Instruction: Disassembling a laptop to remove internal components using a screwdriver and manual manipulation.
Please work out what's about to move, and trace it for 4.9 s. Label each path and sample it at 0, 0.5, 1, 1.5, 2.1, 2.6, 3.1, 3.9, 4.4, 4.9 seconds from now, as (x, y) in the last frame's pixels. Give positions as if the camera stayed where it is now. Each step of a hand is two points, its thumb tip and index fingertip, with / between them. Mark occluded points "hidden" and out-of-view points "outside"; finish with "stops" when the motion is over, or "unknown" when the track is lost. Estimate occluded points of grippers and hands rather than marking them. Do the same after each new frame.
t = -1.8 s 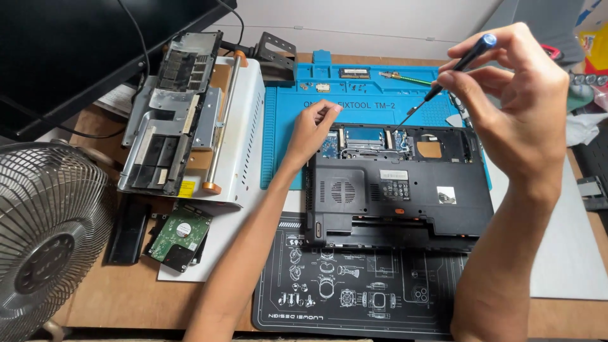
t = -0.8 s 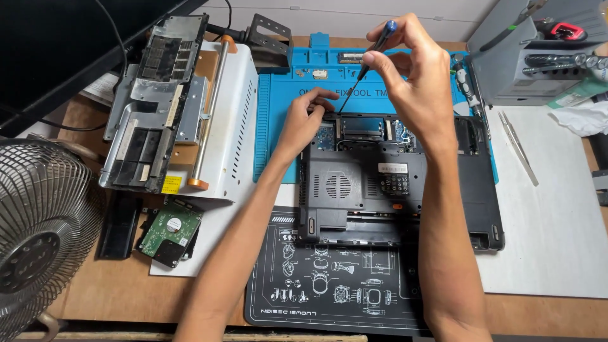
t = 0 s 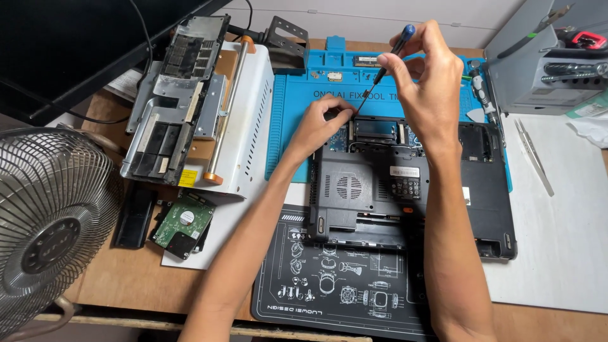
left hand: (350, 110)/(357, 114) (335, 108)/(353, 104) (353, 111)/(358, 111) (357, 115)/(358, 115) stops
right hand: (378, 51)/(396, 50) (372, 55)/(397, 55) (370, 54)/(395, 58) (369, 58)/(398, 59) (368, 58)/(396, 59) (363, 61)/(394, 58) (369, 65)/(397, 68) (371, 57)/(396, 37) (367, 55)/(393, 44) (375, 53)/(393, 40)

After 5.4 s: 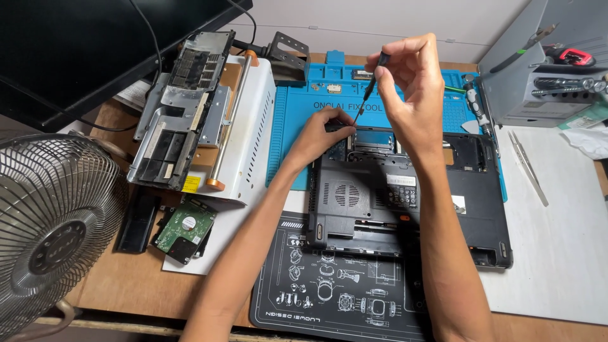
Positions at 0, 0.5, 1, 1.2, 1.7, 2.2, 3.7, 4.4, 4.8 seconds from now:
black precision screwdriver with blue cap: (371, 86) (370, 88) (367, 87) (369, 88) (369, 87) (375, 83) (391, 75) (415, 71) (532, 115)
left hand: (355, 128)/(354, 127) (356, 129)/(354, 127) (355, 128)/(354, 126) (355, 129)/(354, 127) (355, 129)/(354, 126) (357, 128)/(354, 123) (346, 107)/(356, 114) (343, 105)/(356, 116) (384, 121)/(385, 130)
right hand: (377, 67)/(387, 56) (376, 66)/(388, 56) (367, 68)/(386, 55) (373, 69)/(386, 53) (375, 70)/(384, 55) (385, 62)/(400, 46) (407, 54)/(431, 31) (436, 42)/(479, 20) (569, 91)/outside

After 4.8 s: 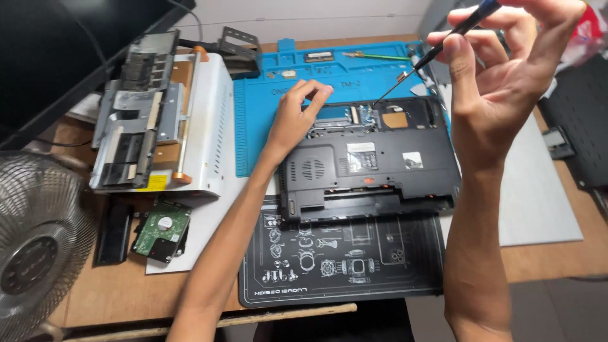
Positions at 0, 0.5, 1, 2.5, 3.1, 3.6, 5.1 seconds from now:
black precision screwdriver with blue cap: (432, 53) (559, 173) (535, 183) (529, 192) (526, 192) (523, 193) (481, 123)
left hand: (330, 91)/(334, 101) (517, 187)/(515, 181) (525, 190)/(523, 188) (524, 196)/(528, 191) (517, 194)/(522, 187) (513, 197)/(520, 187) (439, 132)/(449, 109)
right hand: (456, 27)/(518, 5) (585, 160)/outside (550, 173)/(600, 170) (546, 178)/(600, 190) (560, 179)/(599, 186) (552, 177)/(590, 185) (490, 108)/(509, 91)

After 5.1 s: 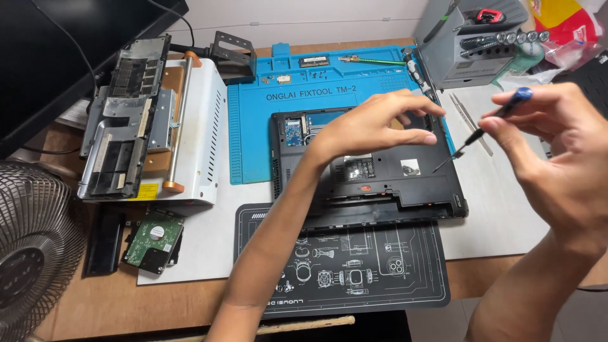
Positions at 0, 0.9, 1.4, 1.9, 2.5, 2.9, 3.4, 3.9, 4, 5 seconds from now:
black precision screwdriver with blue cap: (478, 133) (304, 64) (275, 70) (268, 77) stops
left hand: (435, 141)/(445, 118) (290, 76)/(304, 68) (278, 82)/(287, 74) (274, 84)/(282, 80) (270, 80)/(283, 77) (270, 72)/(282, 73) (274, 76)/(283, 70) (278, 75)/(280, 67) (275, 72)/(284, 68) (277, 73)/(279, 72)
right hand: (487, 117)/(506, 101) (304, 47)/(317, 40) (273, 52)/(278, 49) (261, 63)/(263, 55) (255, 60)/(268, 37) (249, 55)/(272, 52) (259, 48)/(268, 47) (253, 53)/(271, 46) (257, 50)/(272, 44) (260, 52)/(271, 43)

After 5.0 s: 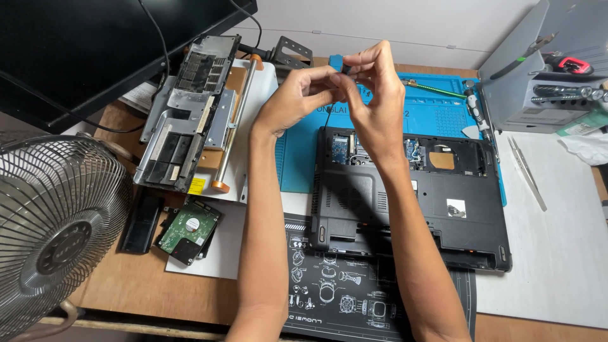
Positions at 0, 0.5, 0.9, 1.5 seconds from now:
left hand: (344, 94)/(346, 94) (345, 99)/(341, 92) (346, 98)/(325, 91) (343, 96)/(337, 93)

